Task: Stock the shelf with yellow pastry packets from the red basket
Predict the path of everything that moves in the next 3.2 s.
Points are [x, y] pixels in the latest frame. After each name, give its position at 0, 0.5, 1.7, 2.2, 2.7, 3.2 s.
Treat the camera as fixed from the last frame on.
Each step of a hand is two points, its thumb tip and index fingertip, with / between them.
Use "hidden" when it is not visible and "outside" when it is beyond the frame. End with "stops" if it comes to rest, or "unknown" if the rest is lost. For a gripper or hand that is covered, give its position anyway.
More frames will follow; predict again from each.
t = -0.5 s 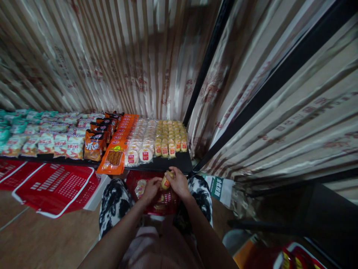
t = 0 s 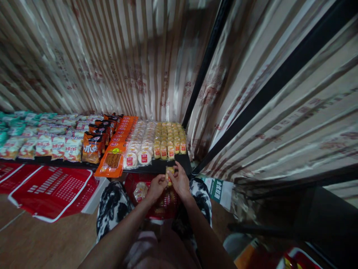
yellow pastry packet: [169, 175] [176, 165] [180, 155] [178, 152] stops
left hand: [168, 181]/[169, 180] [173, 171]/[174, 168] [175, 160]/[178, 156] stops
right hand: [170, 171]/[175, 162] [177, 169]/[177, 165] [182, 161]/[180, 155] [180, 159]/[179, 154] stops

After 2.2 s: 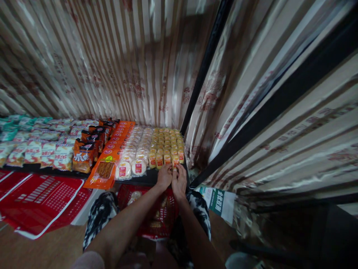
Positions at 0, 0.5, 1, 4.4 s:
right hand: [176, 170]/[175, 164] [176, 170]/[175, 165] [175, 171]/[174, 166] [150, 194]/[153, 191]

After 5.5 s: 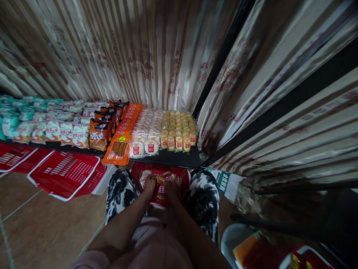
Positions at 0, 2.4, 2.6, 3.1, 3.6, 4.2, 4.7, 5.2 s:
yellow pastry packet: [161, 179] [163, 183] [164, 183] [167, 181] [176, 173] [191, 157] [194, 152] [196, 147]
right hand: [167, 181]/[165, 183] [169, 184]/[168, 185] [169, 184]/[168, 185] [172, 184]/[169, 181] [174, 178]/[177, 172] [188, 164]/[193, 156] [191, 158]/[197, 152] [194, 152]/[198, 148]

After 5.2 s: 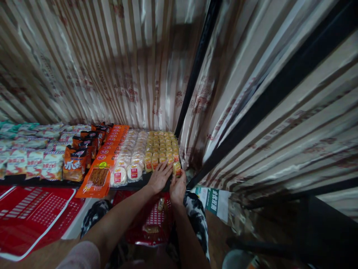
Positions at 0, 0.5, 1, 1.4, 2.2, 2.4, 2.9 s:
yellow pastry packet: [177, 168] [178, 163] [177, 160] [177, 161] [176, 161] [177, 161] [176, 164]
left hand: [169, 176]/[174, 170] [168, 176]/[173, 170] [168, 177]/[173, 169] [169, 177]/[173, 169] [169, 177]/[173, 169] [168, 177]/[172, 170] [162, 195]/[165, 185]
right hand: [176, 174]/[180, 169] [177, 170]/[178, 166] [175, 170]/[177, 164] [173, 173]/[175, 166] [173, 174]/[175, 166] [174, 174]/[175, 167] [166, 186]/[163, 180]

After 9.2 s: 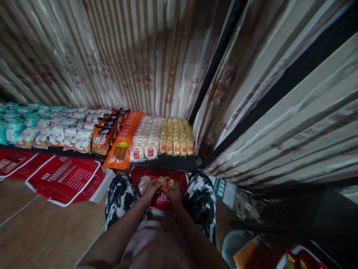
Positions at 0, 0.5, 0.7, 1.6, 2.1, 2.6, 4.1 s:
yellow pastry packet: [164, 183] [164, 181] [165, 181] [168, 172] [167, 159] [165, 151] [164, 150]
left hand: [163, 182]/[161, 183] [162, 184]/[163, 180] [164, 183]/[165, 180] [166, 173]/[165, 169] [164, 167]/[165, 161] [164, 161]/[165, 157] [164, 159]/[165, 153]

